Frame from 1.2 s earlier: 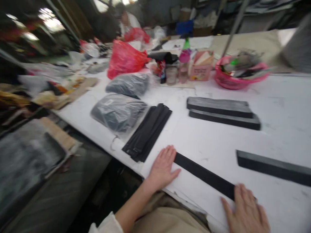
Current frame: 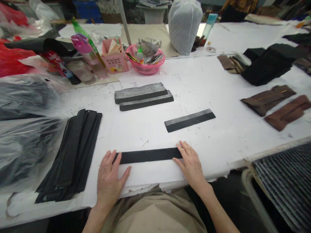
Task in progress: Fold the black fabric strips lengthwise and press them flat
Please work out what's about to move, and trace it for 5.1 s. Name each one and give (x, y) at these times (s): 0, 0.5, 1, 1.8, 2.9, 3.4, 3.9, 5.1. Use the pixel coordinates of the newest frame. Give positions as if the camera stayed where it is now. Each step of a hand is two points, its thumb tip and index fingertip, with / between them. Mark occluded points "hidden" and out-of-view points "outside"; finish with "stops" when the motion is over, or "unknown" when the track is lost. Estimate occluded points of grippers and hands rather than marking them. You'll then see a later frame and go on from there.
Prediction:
black fabric strip: (147, 155) (144, 159) (154, 163) (159, 168) (157, 173) (157, 173) (157, 175) (163, 165)
left hand: (129, 166)/(124, 153) (161, 152)/(161, 151) (166, 153)/(165, 157) (173, 151)/(171, 154) (175, 156)/(171, 157) (174, 153)/(172, 154) (175, 155)/(170, 158) (161, 194)/(155, 166)
right hand: (176, 157)/(177, 146) (174, 156)/(176, 150) (178, 150)/(175, 148) (177, 151)/(174, 151) (174, 154)/(171, 153) (174, 153)/(171, 152) (173, 154)/(170, 153) (171, 163)/(173, 147)

